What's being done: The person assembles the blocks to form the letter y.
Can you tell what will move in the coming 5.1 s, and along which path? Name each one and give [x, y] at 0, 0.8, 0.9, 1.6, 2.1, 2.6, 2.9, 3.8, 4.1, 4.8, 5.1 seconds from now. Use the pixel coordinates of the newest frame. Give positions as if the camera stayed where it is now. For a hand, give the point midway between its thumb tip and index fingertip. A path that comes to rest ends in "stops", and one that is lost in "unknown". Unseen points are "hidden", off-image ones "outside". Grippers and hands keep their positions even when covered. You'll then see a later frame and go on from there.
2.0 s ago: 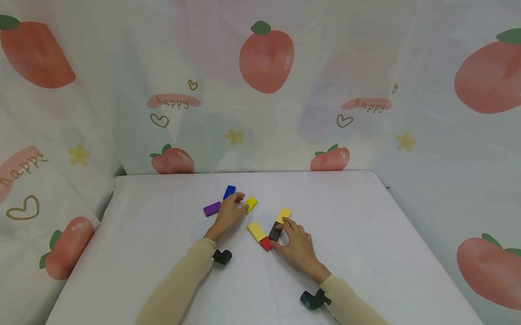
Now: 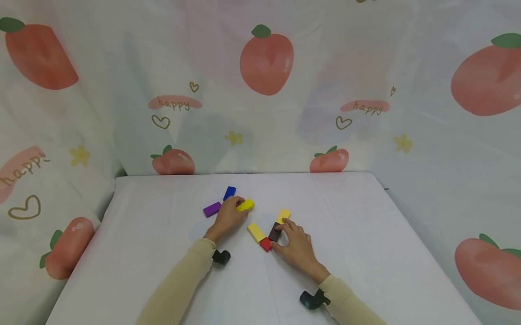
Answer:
bright yellow block: [246, 206] [241, 209] [241, 209] [242, 214] stops
left hand: [256, 207] [252, 209] [252, 210] [253, 214] stops

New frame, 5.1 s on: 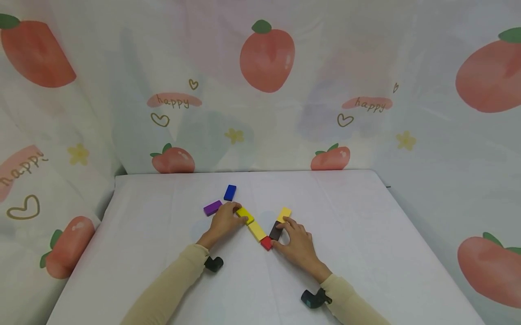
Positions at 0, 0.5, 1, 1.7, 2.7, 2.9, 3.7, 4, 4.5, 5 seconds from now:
left hand: [253, 213] [255, 214] [255, 214] [254, 214] [247, 209] [243, 207] [231, 197] [232, 193] [235, 189] [238, 190]

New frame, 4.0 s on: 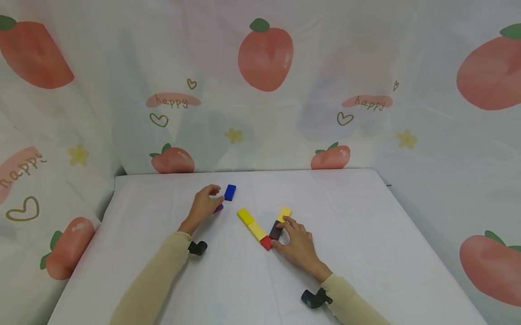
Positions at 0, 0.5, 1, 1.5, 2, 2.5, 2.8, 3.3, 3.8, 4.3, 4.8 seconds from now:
left hand: [232, 193] [235, 189] [238, 190] [238, 191] [239, 191] [240, 192] [239, 192] [239, 192] [239, 193] [240, 195] [240, 202]

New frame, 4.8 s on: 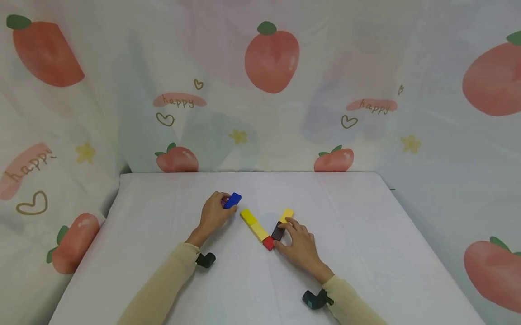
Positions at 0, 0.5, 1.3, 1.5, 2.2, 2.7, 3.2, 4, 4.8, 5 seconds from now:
blue block: [232, 201] [234, 208] [237, 218] [239, 222] [248, 236] [252, 243] [256, 250] [259, 252] stops
left hand: [243, 202] [244, 208] [247, 219] [250, 223] [258, 237] [263, 245] [266, 252] [269, 254] [270, 251] [268, 245]

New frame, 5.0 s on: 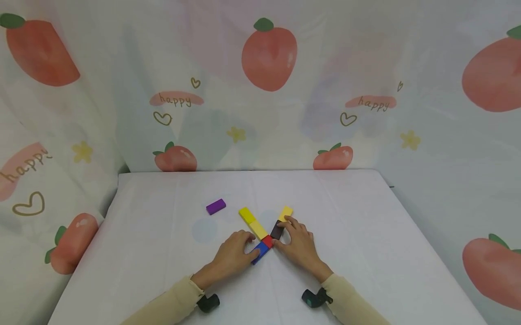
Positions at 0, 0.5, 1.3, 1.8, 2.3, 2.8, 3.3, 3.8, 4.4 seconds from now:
left hand: [266, 244] [255, 227] [235, 209] [228, 204] [224, 205] [225, 205] stops

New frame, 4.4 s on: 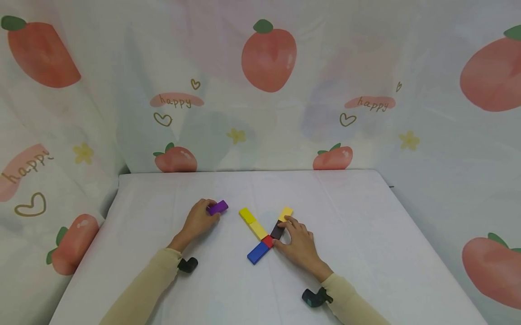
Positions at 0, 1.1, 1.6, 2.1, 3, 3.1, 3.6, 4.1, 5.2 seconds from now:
purple block: [218, 209] [220, 214] [219, 220] [220, 227] [229, 241] [230, 243] [233, 250] [235, 258] hidden
left hand: [228, 209] [230, 216] [229, 222] [230, 229] [238, 243] [239, 245] [243, 252] [246, 260] unknown

